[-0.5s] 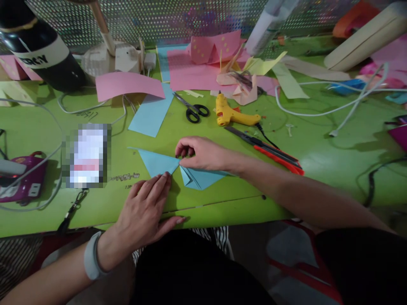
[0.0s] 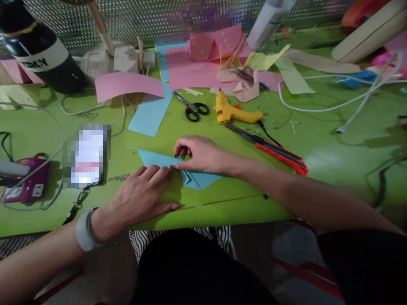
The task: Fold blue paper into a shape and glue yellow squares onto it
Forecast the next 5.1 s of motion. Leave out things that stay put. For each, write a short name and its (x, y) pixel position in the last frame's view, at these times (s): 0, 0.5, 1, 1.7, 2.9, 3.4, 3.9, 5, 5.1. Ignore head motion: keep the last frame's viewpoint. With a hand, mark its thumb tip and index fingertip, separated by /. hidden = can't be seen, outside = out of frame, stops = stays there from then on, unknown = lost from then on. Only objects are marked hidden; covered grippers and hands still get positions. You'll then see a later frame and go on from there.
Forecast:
folded blue paper glasses: (179, 168) (178, 166) (177, 166) (178, 165) (179, 157) (178, 159) (179, 162) (185, 154) (186, 145)
left hand: (179, 205)/(170, 176) (173, 206)/(172, 176) (166, 212)/(165, 185) (157, 182)/(159, 171) (183, 206)/(178, 167) (180, 202)/(178, 166) (171, 163)/(162, 152) (177, 155)/(179, 157) (171, 149)/(179, 147)
right hand: (176, 167)/(177, 157) (176, 167)/(177, 156) (176, 167)/(177, 157) (185, 152)/(190, 153) (188, 188)/(186, 161) (186, 176)/(182, 153) (186, 167)/(184, 156) (191, 153)/(193, 152) (196, 145)/(193, 147)

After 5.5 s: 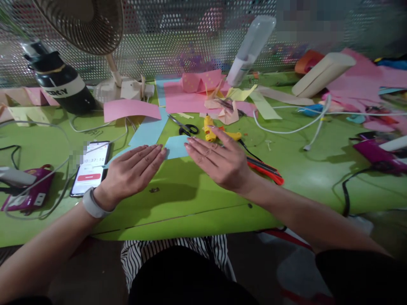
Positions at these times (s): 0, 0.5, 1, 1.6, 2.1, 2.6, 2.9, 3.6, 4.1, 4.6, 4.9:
folded blue paper glasses: (174, 148) (158, 150) (166, 161) (173, 166) (176, 165) (185, 148) (184, 142) (183, 147) (182, 145) stops
left hand: (154, 167)/(174, 155) (142, 155)/(154, 149) (158, 155)/(165, 143) (174, 170)/(174, 168) (179, 167)/(178, 163) (164, 169)/(164, 169) (147, 170)/(150, 170) (139, 169)/(142, 168) (138, 171)/(145, 164) (138, 171)/(145, 164) (139, 172)/(149, 160)
right hand: (196, 158)/(178, 152) (215, 144)/(204, 137) (185, 146)/(189, 143) (187, 143)/(185, 143) (188, 148)/(187, 145) (196, 135)/(200, 133) (201, 126)/(204, 128) stops

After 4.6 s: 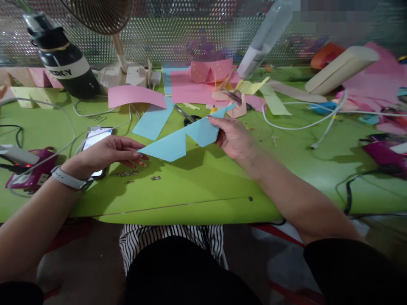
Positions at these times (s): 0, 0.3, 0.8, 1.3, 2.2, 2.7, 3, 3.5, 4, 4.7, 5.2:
folded blue paper glasses: (186, 133) (185, 132) (225, 119) (183, 159) (185, 156) (186, 152) (186, 151) (185, 152) (185, 151) (177, 148) (179, 151)
left hand: (140, 157)/(148, 151) (141, 158)/(152, 147) (169, 134)/(172, 131) (172, 139)/(176, 139) (181, 179)/(184, 166) (183, 182)/(188, 172) (183, 185)/(188, 172) (183, 186)/(188, 172) (179, 180)/(187, 169) (182, 160)/(159, 121) (184, 166)/(161, 124)
right hand: (207, 118)/(210, 120) (209, 116)/(210, 117) (230, 124)/(229, 114) (195, 178)/(185, 176) (195, 187)/(188, 185) (195, 182)/(190, 180) (196, 187)/(192, 184) (197, 186)/(192, 183) (199, 182)/(192, 182) (202, 169)/(211, 128) (193, 165)/(193, 162)

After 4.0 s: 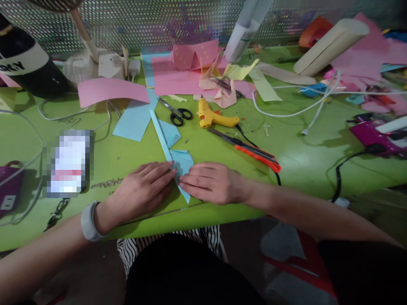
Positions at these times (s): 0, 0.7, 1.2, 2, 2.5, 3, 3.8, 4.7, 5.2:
folded blue paper glasses: (172, 154) (162, 153) (165, 156) (162, 153) (160, 153) (166, 156) (165, 151) stops
left hand: (169, 188)/(176, 174) (169, 166)/(138, 123) (171, 173)/(141, 126) (168, 168)/(149, 133) (167, 164)/(151, 136) (163, 165)/(160, 145) (164, 184)/(173, 177) (162, 186)/(171, 176) (160, 186)/(170, 175)
right hand: (190, 188)/(183, 188) (191, 175)/(197, 128) (182, 171)/(181, 166) (184, 164)/(183, 146) (185, 189)/(173, 191) (185, 183)/(175, 183) (181, 181)/(174, 181) (179, 180)/(176, 181) (179, 182)/(173, 179)

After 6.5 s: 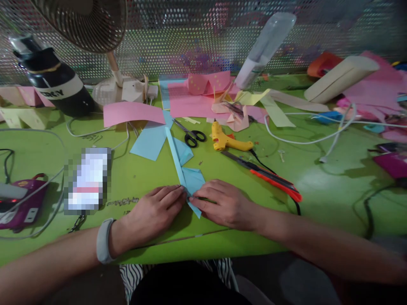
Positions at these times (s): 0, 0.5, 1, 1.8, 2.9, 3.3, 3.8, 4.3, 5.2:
pink paper glasses with yellow dots: (209, 83) (209, 83) (209, 83) (209, 83) (209, 83) (202, 82) (130, 100) (91, 130) (98, 128)
pink folded paper glasses: hidden hidden hidden hidden hidden hidden (119, 100) (70, 145) (70, 145)
right hand: (199, 204)/(191, 203) (198, 203)/(191, 202) (198, 203)/(190, 202) (198, 205)/(190, 202) (228, 76)/(224, 67) (223, 81)/(222, 80) (161, 104)/(162, 101) (126, 131)/(124, 125) (200, 220)/(188, 213)

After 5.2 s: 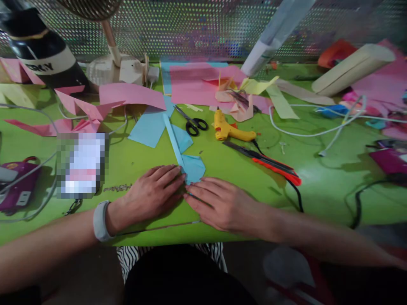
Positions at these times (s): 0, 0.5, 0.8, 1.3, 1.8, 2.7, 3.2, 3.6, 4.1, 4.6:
left hand: (181, 194)/(185, 179) (182, 195)/(185, 177) (182, 194)/(185, 177) (181, 194)/(184, 180) (180, 196)/(185, 182) (179, 197)/(185, 191) (185, 179)/(187, 178) (187, 182)/(186, 178) (184, 183)/(187, 176) (180, 183)/(180, 167)
right hand: (197, 207)/(185, 200) (208, 193)/(200, 172) (194, 198)/(187, 172) (193, 191)/(188, 191) (194, 191)/(190, 188) (192, 187)/(191, 187) (198, 189)/(194, 191) (200, 192)/(195, 196) (189, 185)/(191, 184) (187, 183)/(187, 168)

